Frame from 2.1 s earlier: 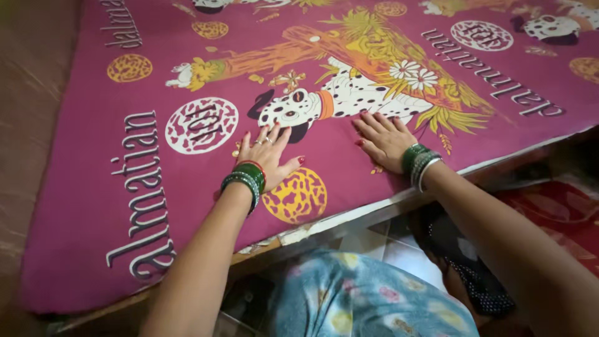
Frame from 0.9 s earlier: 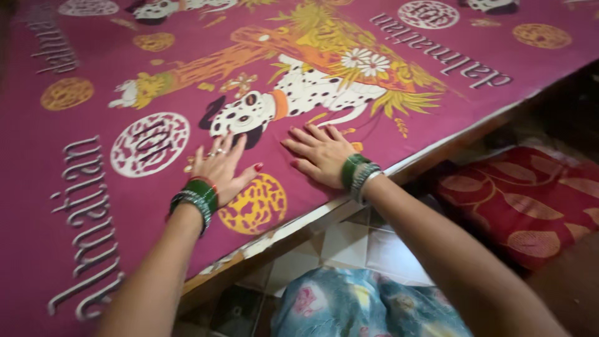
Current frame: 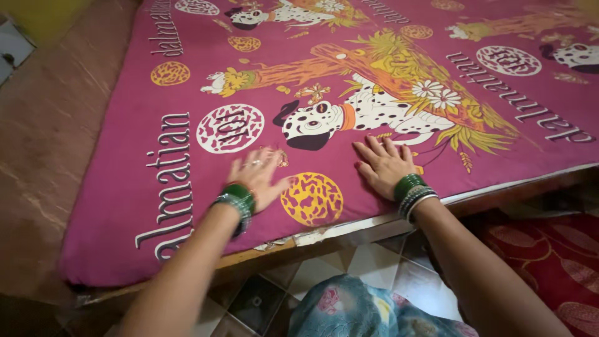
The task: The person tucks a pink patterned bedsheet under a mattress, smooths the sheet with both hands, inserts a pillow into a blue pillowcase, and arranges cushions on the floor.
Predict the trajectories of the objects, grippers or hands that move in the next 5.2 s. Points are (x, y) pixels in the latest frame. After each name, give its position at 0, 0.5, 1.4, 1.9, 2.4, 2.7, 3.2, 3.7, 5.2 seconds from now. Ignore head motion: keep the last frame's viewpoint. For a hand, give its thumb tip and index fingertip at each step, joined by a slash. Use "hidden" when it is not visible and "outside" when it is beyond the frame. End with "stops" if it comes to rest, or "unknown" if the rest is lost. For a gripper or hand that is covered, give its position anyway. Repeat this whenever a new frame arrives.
left hand: (290, 180)/(276, 150) (198, 189)/(165, 166) (166, 193)/(137, 174) (165, 193)/(134, 176) (162, 201)/(131, 182) (190, 194)/(167, 172) (234, 186)/(214, 160) (226, 181)/(201, 162) (387, 172)/(363, 139)
right hand: (358, 167)/(358, 142) (251, 232)/(233, 204) (269, 131)/(267, 120) (174, 138)/(185, 125) (255, 139)/(260, 122) (238, 208)/(237, 177) (331, 158)/(328, 152) (393, 151)/(407, 129) (397, 155)/(406, 135)

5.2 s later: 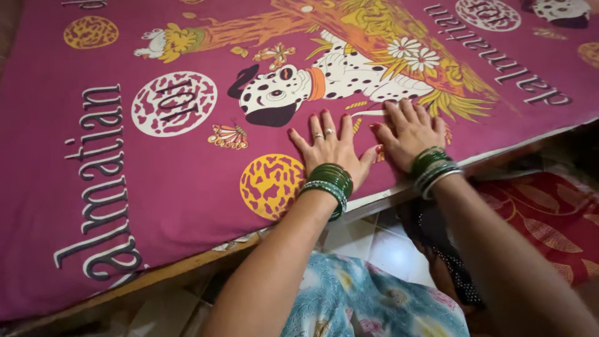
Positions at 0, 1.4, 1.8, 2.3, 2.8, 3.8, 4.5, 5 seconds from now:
left hand: (374, 153)/(344, 113) (375, 151)/(345, 108) (435, 119)/(427, 84) (424, 129)/(416, 95) (404, 129)/(396, 95) (330, 118)/(327, 82) (264, 131)/(254, 103) (283, 128)/(272, 91)
right hand: (382, 131)/(390, 106) (455, 99)/(479, 85) (446, 101)/(473, 85) (479, 109)/(499, 97) (479, 82)/(480, 87) (377, 108)/(388, 107) (411, 166)/(454, 166) (355, 138)/(376, 115)

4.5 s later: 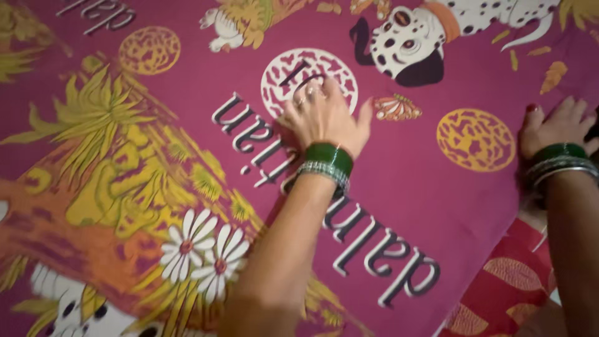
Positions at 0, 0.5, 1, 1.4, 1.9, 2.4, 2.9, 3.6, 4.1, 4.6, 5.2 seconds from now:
left hand: (367, 118)/(333, 86) (386, 108)/(354, 63) (385, 109)/(352, 63) (387, 107)/(352, 61) (386, 109)/(351, 63) (387, 111)/(352, 64) (387, 109)/(352, 63) (384, 112)/(348, 65) (383, 110)/(348, 65) (381, 109)/(348, 69) (417, 129)/(376, 79)
right hand: (532, 109)/(576, 96) (461, 94)/(484, 60) (483, 15)/(501, 3) (474, 20)/outside outside/(529, 15) (556, 34)/(562, 38) (537, 28)/(566, 6) (515, 53)/(548, 48) (463, 95)/(501, 63) (483, 90)/(526, 66) (489, 97)/(534, 72)

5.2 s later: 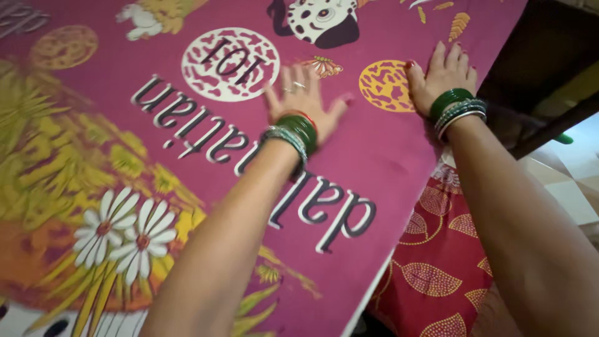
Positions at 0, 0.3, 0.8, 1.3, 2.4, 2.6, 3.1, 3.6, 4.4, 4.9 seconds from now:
red leaf-patterned cushion: (440, 267) (440, 267) (440, 267) (440, 267) (440, 267) (440, 267) (440, 267) (528, 129) (558, 127) outside
left hand: (348, 95)/(309, 60) (438, 200)/(423, 135) (390, 121)/(359, 81) (463, 62)/(431, 30) (436, 74)/(407, 38) (440, 84)/(411, 48) (484, 99)/(469, 46) (482, 137)/(464, 109) (484, 109)/(451, 118) (535, 109)/(508, 112)
right hand: (410, 64)/(445, 40) (414, 70)/(437, 49) (467, 35)/(484, 10) (456, 17)/outside (461, 37)/(462, 16) (460, 56)/(461, 33) (527, 127)/(536, 108) (526, 159)/(543, 141) (561, 149)/(589, 147) outside

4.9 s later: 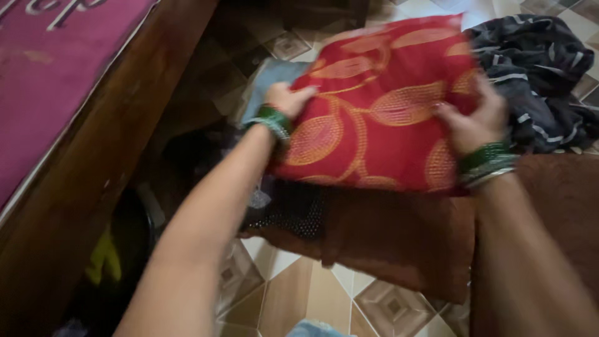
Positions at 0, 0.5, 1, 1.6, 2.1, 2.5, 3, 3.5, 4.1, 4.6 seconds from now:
red leaf-patterned cushion: (379, 108) (452, 140) (486, 127) (474, 137) (475, 131) (468, 123) (431, 108) (312, 112) (308, 118) hidden
brown pillow with a white end: (398, 225) (398, 225) (398, 225) (398, 225) (398, 225) (398, 225) (398, 225) (398, 225) (453, 174) (342, 133)
light blue pillow: (270, 84) (270, 84) (270, 84) (296, 83) (289, 82) (276, 85) (276, 85) hidden hidden hidden
black floral and polka-dot cloth: (276, 206) (276, 206) (276, 206) (255, 176) (238, 165) (259, 151) (259, 151) (259, 151) (259, 151) hidden
left hand: (313, 90)/(299, 97) (316, 166)/(320, 119) (308, 149)/(287, 103) (311, 125)/(317, 108) (325, 127)/(317, 116) (435, 102)/(398, 105) (350, 76)/(346, 78) (302, 106)/(286, 91) (420, 131)/(392, 113) (253, 83)/(225, 72)
right hand: (437, 106)/(452, 74) (459, 148)/(469, 127) (335, 135)/(336, 106) (532, 142)/(559, 138) (528, 132)/(555, 133) (515, 122)/(552, 126) (510, 90)/(537, 68) (411, 131)/(415, 102) (491, 150)/(507, 161) (391, 139)/(390, 110)

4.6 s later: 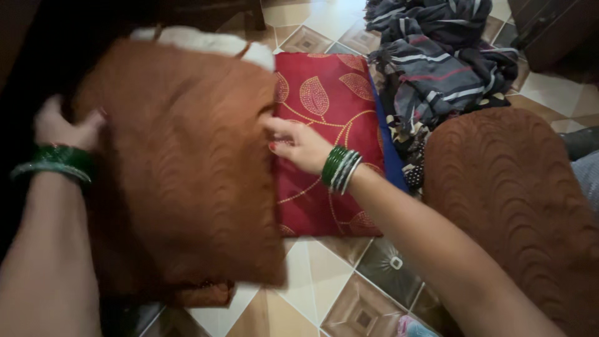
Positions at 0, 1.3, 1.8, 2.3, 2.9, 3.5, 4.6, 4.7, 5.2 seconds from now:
red leaf-patterned cushion: (323, 140) (352, 130) (295, 119) (195, 125) (186, 112) (211, 123) stops
brown pillow with a white end: (183, 159) (205, 230) (205, 230) (205, 230) (205, 230) (205, 230) hidden hidden hidden
dark blue pillow: (391, 154) (391, 154) (391, 154) (391, 154) (391, 154) (391, 154) (349, 132) (347, 132) (352, 144)
left hand: (112, 108)/(77, 100) (301, 135)/(287, 120) (189, 90)/(205, 97) (102, 108)/(104, 108) (203, 83)/(161, 49) (305, 132)/(310, 111) (337, 159)/(302, 132) (338, 157)/(306, 130) (338, 130)/(309, 109)
right hand: (276, 142)/(270, 111) (357, 76)/(362, 44) (334, 21)/outside (249, 32)/(262, 0) (270, 129)/(290, 114) (305, 143)/(307, 135) (383, 166)/(398, 157) (386, 143)/(400, 138) (367, 132)/(398, 104)

